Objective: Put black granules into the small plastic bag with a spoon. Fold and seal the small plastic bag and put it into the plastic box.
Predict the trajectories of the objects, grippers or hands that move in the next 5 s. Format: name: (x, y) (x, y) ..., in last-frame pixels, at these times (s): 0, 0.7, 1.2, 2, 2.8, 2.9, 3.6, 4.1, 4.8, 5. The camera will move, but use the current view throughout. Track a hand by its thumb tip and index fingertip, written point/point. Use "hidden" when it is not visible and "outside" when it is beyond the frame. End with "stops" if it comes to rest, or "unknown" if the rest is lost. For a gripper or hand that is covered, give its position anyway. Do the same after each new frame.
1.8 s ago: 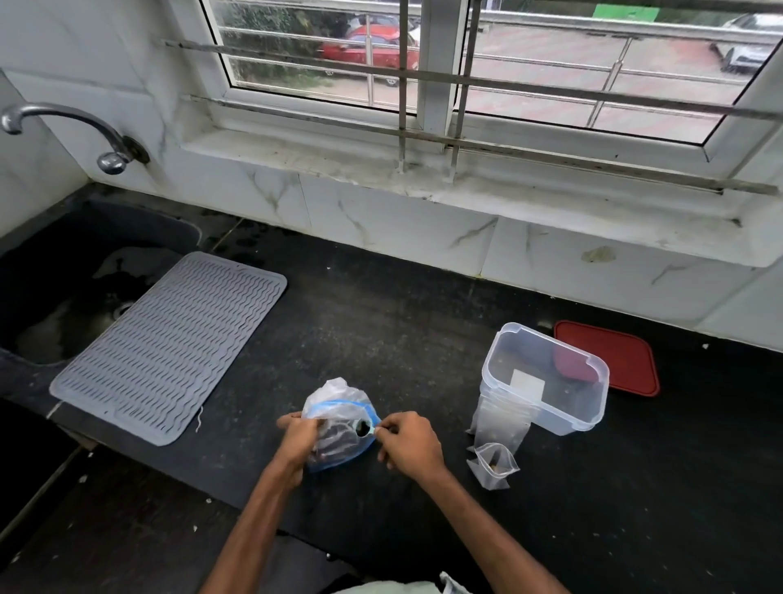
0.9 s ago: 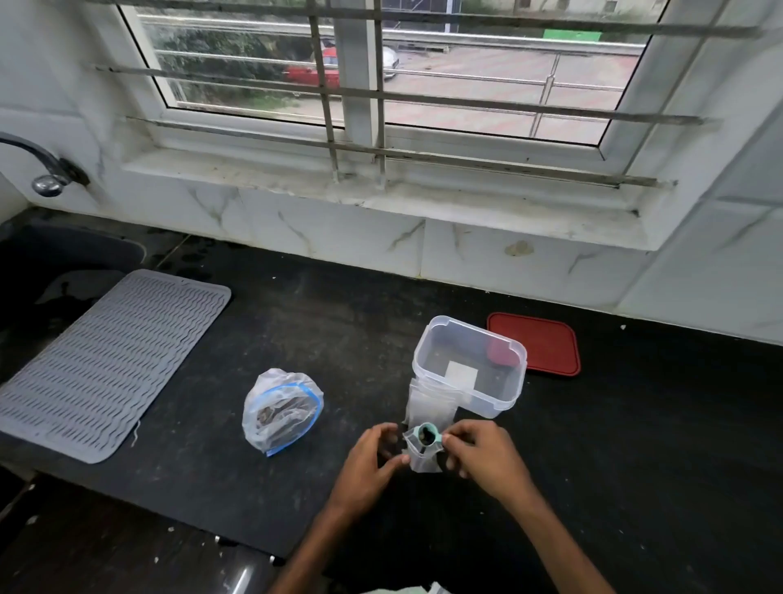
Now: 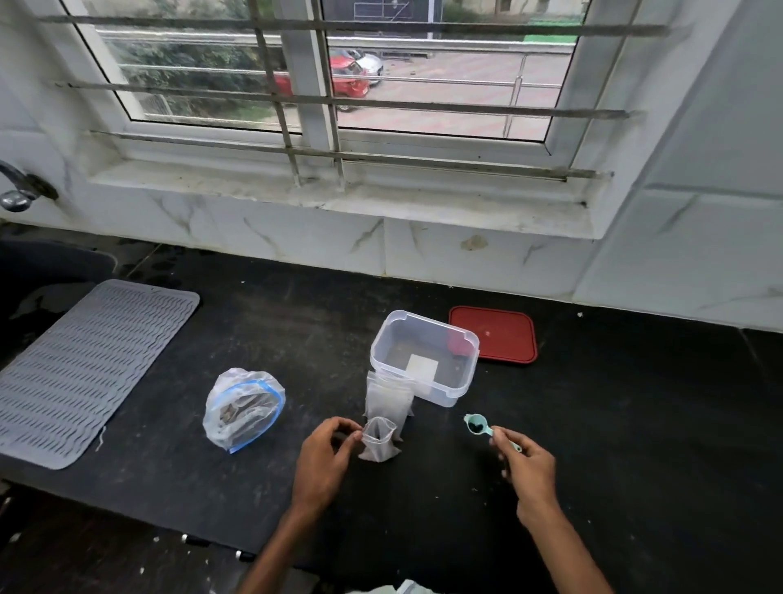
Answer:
light blue measuring spoon: (487, 430) (394, 432) (389, 436) (495, 433) stops
small clear plastic bag: (379, 440) (383, 448) (382, 452) (395, 448) (369, 411) (364, 407) (353, 411) (357, 405) (376, 389) (384, 392)
left hand: (359, 436)/(362, 433) (370, 450)/(370, 437) (368, 451)/(368, 436) (378, 443)/(383, 444) (346, 401)/(347, 399) (343, 395)/(344, 394) (352, 399)/(353, 394) (366, 393)/(367, 388) (377, 398)/(382, 386) (378, 404)/(381, 401)
right hand: (493, 435)/(491, 431) (396, 437)/(393, 427) (395, 442)/(391, 430) (502, 434)/(502, 436) (384, 431)/(389, 425) (379, 429)/(383, 426) (387, 404)/(388, 403) (373, 392)/(378, 389) (404, 383)/(403, 382) (412, 382)/(413, 380)

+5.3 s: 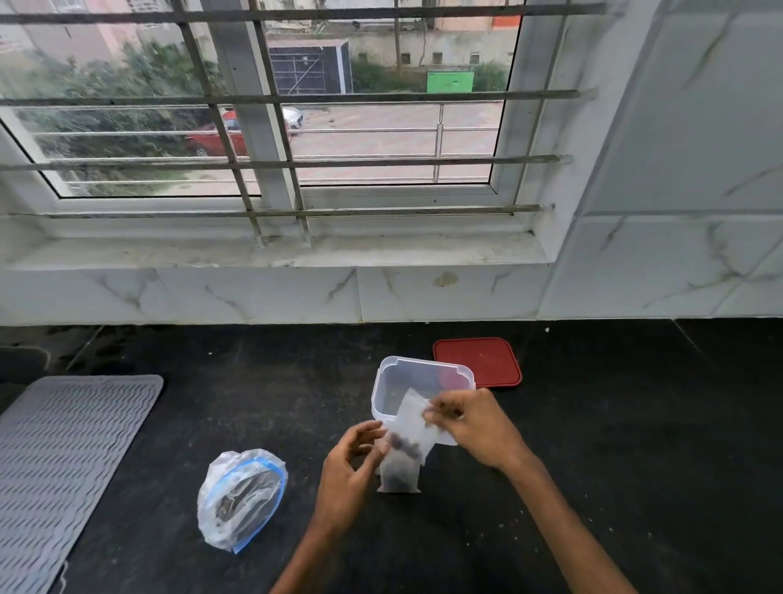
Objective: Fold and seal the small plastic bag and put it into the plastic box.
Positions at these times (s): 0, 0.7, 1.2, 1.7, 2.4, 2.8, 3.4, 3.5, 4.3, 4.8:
clear plastic box: (418, 386) (418, 386) (418, 386) (418, 386) (418, 386) (418, 386) (418, 386) (418, 386) (423, 403) (424, 413)
small clear plastic bag: (414, 426) (398, 410) stops
small clear plastic bag: (399, 473) (399, 473) (401, 462) (420, 424) (413, 423) (412, 426) (423, 413) (424, 415) (426, 425) (427, 432)
small clear plastic bag: (400, 446) (400, 446) (400, 446) (392, 449) (396, 455) (402, 444) (405, 453) (410, 458) (407, 418) (444, 432)
left hand: (386, 446)/(384, 430) (355, 458)/(356, 447) (388, 466)/(379, 454) (393, 428)/(391, 411) (388, 458)/(386, 446) (402, 420)/(400, 423) (400, 449)/(392, 441) (403, 454)/(401, 450) (382, 401)/(377, 381) (385, 422)/(372, 400)
right hand: (425, 416)/(424, 417) (398, 395)/(403, 409) (410, 459)/(420, 442) (429, 409)/(429, 406) (404, 430)/(401, 409) (408, 427)/(411, 410) (428, 404)/(429, 402) (415, 413)/(413, 402) (414, 395)/(411, 400) (480, 405)/(474, 367)

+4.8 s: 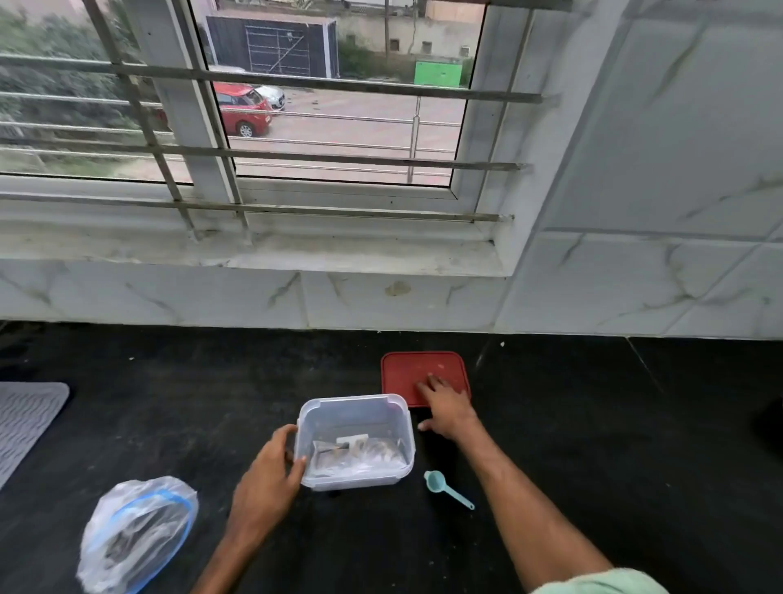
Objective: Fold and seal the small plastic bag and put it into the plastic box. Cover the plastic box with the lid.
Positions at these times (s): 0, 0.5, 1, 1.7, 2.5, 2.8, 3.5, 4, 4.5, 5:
clear plastic box: (355, 441) (355, 451) (358, 473) (360, 475) (361, 472) (369, 472) (367, 475) (369, 455) (352, 458) (357, 449)
red box lid: (425, 378) (422, 383) (368, 456) (356, 448) (361, 447) (366, 448) (368, 456) (372, 438) (352, 443) (358, 436)
left hand: (309, 452)/(298, 425) (307, 462)/(299, 431) (307, 449)/(305, 443) (337, 446)/(322, 400) (360, 448)/(332, 396) (351, 430)/(329, 401) (355, 442)/(338, 400) (373, 421)/(373, 378) (345, 405)/(331, 377) (346, 397)/(342, 367)
right hand: (423, 427)/(420, 384) (443, 391)/(441, 368) (363, 416)/(356, 408) (353, 415)/(366, 393) (373, 410)/(384, 402) (406, 398)/(410, 407) (369, 433)/(383, 392) (382, 421)/(405, 401) (355, 416)/(369, 378) (364, 410)/(382, 376)

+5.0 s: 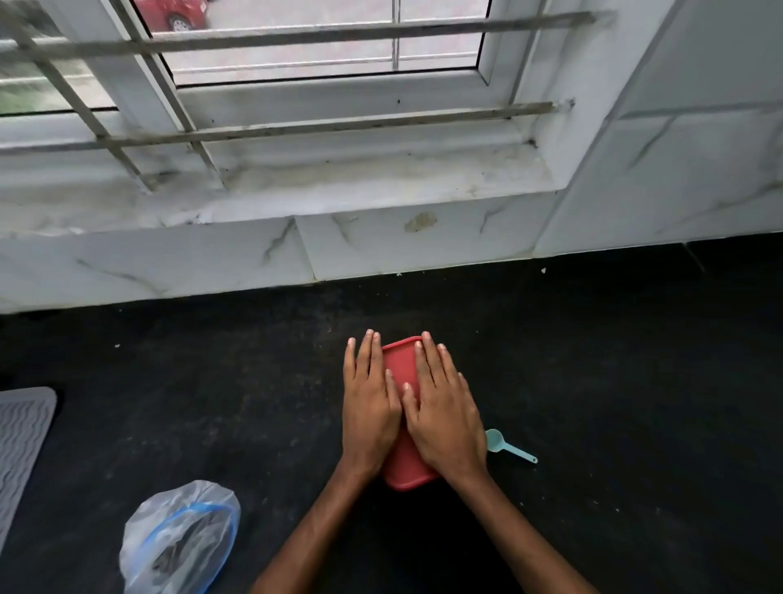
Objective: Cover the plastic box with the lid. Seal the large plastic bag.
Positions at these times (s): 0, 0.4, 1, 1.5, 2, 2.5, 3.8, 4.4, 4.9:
light blue measuring spoon: (508, 447) (508, 447) (508, 447) (508, 447) (493, 438) (471, 363) (432, 396) stops
large zip bag with blue seal: (179, 540) (179, 540) (179, 540) (179, 540) (179, 540) (179, 540) (184, 542) (170, 470) (180, 479)
clear plastic box: (406, 426) (411, 429) (399, 414) (399, 410) (414, 413) stops
red box lid: (405, 412) (407, 411) (397, 397) (400, 387) (409, 396) stops
left hand: (384, 369)/(372, 333) (375, 351)/(348, 325) (371, 361)/(368, 350) (382, 360)/(371, 342) (409, 398)/(389, 362) (411, 406)/(388, 371) outside/(138, 586) (98, 534)/(84, 523) (93, 520)/(85, 534)
right hand: (409, 383)/(423, 339) (409, 402)/(464, 378) (401, 376)/(416, 332) (405, 375)/(425, 341) (501, 433)/(514, 413) (468, 388)/(485, 392) (196, 521)/(201, 510) (233, 476)/(228, 487) (164, 416)/(181, 418)

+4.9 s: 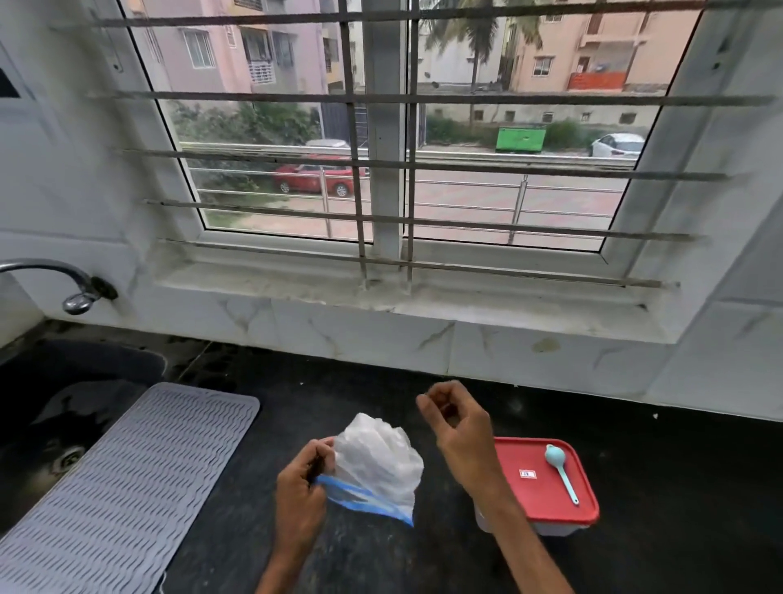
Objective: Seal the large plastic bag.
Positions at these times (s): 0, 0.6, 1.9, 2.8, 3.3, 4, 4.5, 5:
large zip bag with blue seal: (373, 468) (373, 489) (377, 443) (395, 435) (378, 450) (364, 444) (384, 444) (432, 503)
left hand: (328, 469)/(342, 466) (320, 473)/(316, 451) (387, 471)/(368, 450) (373, 467)/(376, 469) (374, 478)/(371, 466) (335, 469)/(340, 450) (346, 478)/(350, 464) (412, 461)/(424, 459)
right hand: (418, 400)/(424, 405) (417, 425)/(414, 431) (394, 483)/(393, 470) (455, 464)/(455, 460) (421, 488)/(412, 460) (428, 441)/(427, 409) (464, 410)/(460, 408) (465, 402)/(467, 403)

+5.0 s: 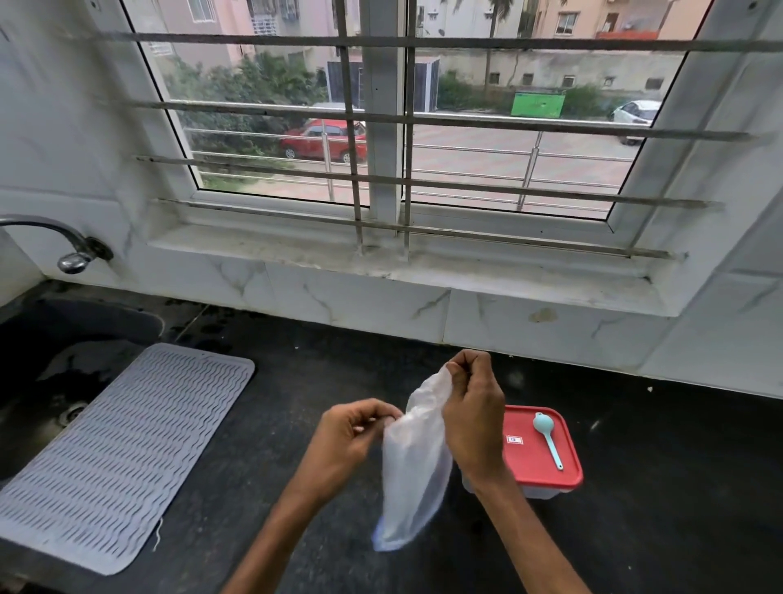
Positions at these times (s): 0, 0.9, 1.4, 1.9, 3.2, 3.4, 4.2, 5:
large zip bag with blue seal: (414, 463) (414, 455) (390, 401) (386, 410) (361, 491) (363, 486) (351, 473) (333, 502)
left hand: (394, 422)/(406, 421) (361, 413)/(363, 417) (337, 413)/(331, 397) (314, 481)/(303, 481) (320, 403)/(305, 384) (322, 406)/(324, 395) (319, 420)/(313, 417) (320, 426)/(314, 415)
right hand: (451, 367)/(452, 367) (441, 363)/(447, 357) (435, 409)/(414, 408) (445, 392)/(444, 399) (420, 417)/(416, 404) (423, 423)/(422, 416) (433, 410)/(437, 401) (336, 438)/(347, 420)

